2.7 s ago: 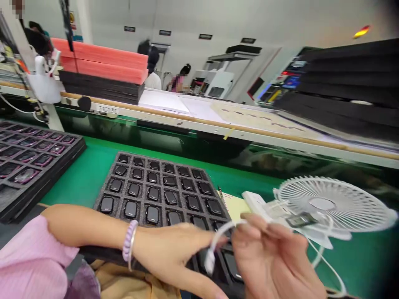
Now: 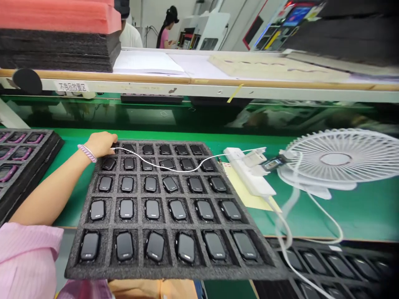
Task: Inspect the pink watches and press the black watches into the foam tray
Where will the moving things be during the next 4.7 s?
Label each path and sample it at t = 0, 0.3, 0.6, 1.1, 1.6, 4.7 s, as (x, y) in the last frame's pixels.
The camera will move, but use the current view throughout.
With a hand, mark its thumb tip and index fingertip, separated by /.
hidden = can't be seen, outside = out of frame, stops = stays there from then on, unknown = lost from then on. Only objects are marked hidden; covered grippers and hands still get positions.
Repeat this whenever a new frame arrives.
gray foam tray of black watches: (163, 203) (163, 203) (163, 203) (163, 203) (163, 203) (154, 204)
white charging cable: (178, 171) (172, 139) (177, 143) (177, 144) (173, 148) hidden
white charging cable: hidden (285, 219) (325, 198) (313, 187) (319, 198) hidden
black smartwatch: (114, 147) (106, 137) (111, 145) (115, 141) (116, 141) (167, 136)
left hand: (112, 152)/(113, 144) (106, 132)/(106, 137) (114, 138)/(112, 145) (118, 135)/(117, 144) (118, 135)/(114, 146) (99, 165)/(93, 156)

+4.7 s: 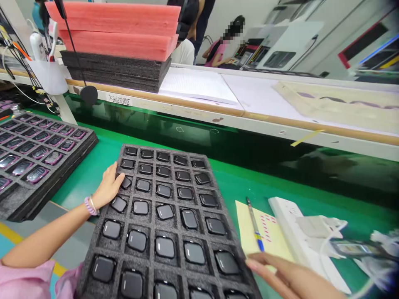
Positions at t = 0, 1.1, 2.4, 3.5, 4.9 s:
black smartwatch: (131, 151) (139, 149) (140, 148) (139, 143) (137, 147)
black smartwatch: (147, 154) (154, 152) (155, 152) (163, 141) hidden
left hand: (123, 171)/(120, 160) (140, 155)/(139, 148) (141, 154)/(140, 148) (140, 144)/(141, 145) (168, 162)/(169, 154)

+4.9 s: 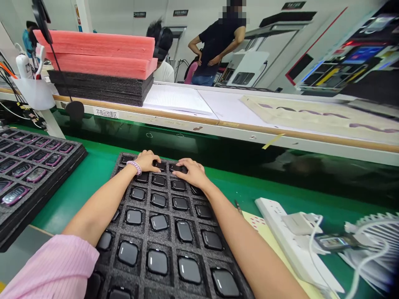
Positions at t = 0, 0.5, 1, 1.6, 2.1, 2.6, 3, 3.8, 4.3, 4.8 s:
left hand: (159, 171)/(159, 163) (160, 172)/(159, 164) (160, 171)/(159, 164) (160, 172)/(159, 165) (160, 171)/(159, 165) (160, 171)/(159, 165) (158, 169)/(156, 160) (126, 179)/(127, 170) stops
right hand: (174, 172)/(175, 167) (174, 172)/(175, 167) (174, 172)/(175, 168) (174, 172)/(175, 168) (174, 172)/(175, 168) (174, 173)/(175, 168) (174, 173)/(176, 169) (192, 178)/(193, 171) stops

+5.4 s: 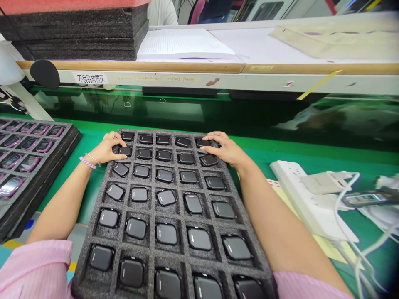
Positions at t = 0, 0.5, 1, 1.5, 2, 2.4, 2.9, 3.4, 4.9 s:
left hand: (126, 158)/(125, 148) (126, 158)/(125, 149) (126, 158)/(125, 149) (126, 158)/(125, 149) (127, 158)/(126, 146) (143, 160)/(141, 150) stops
right hand: (198, 148)/(201, 141) (198, 148)/(201, 142) (199, 149)/(201, 142) (199, 148)/(201, 142) (197, 147)/(200, 139) (162, 160)/(163, 153) (163, 161)/(161, 153) (162, 161)/(162, 153) (164, 159)/(162, 150)

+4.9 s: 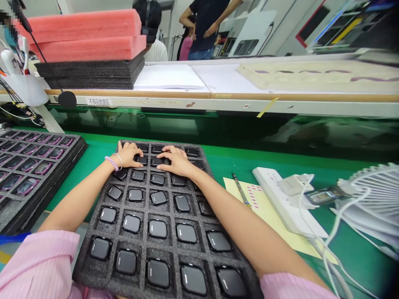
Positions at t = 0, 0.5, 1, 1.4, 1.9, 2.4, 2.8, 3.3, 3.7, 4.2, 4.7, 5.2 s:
left hand: (142, 165)/(141, 158) (178, 170)/(177, 163) (175, 170)/(174, 162) (175, 170)/(174, 162) (174, 170)/(174, 162) (175, 170)/(174, 161) (174, 170)/(174, 162) (149, 168)/(149, 157) (119, 180)/(124, 171) stops
right hand: (159, 165)/(158, 157) (196, 170)/(194, 163) (194, 170)/(192, 163) (194, 170)/(193, 164) (195, 170)/(194, 164) (194, 170)/(194, 164) (194, 170)/(193, 164) (181, 170)/(178, 161) (140, 182)/(140, 174) stops

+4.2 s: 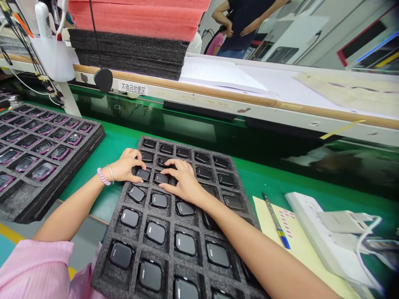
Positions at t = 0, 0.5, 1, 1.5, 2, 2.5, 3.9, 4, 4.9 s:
left hand: (141, 182)/(144, 172) (142, 181)/(144, 171) (142, 180)/(143, 170) (140, 173)/(142, 167) (141, 181)/(143, 170) (140, 179)/(142, 169) (181, 193)/(183, 183) stops
right hand: (160, 184)/(160, 175) (160, 185)/(161, 175) (157, 185)/(159, 174) (158, 183)/(161, 171) (159, 184)/(161, 175) (164, 181)/(162, 166) (208, 197)/(205, 187) stops

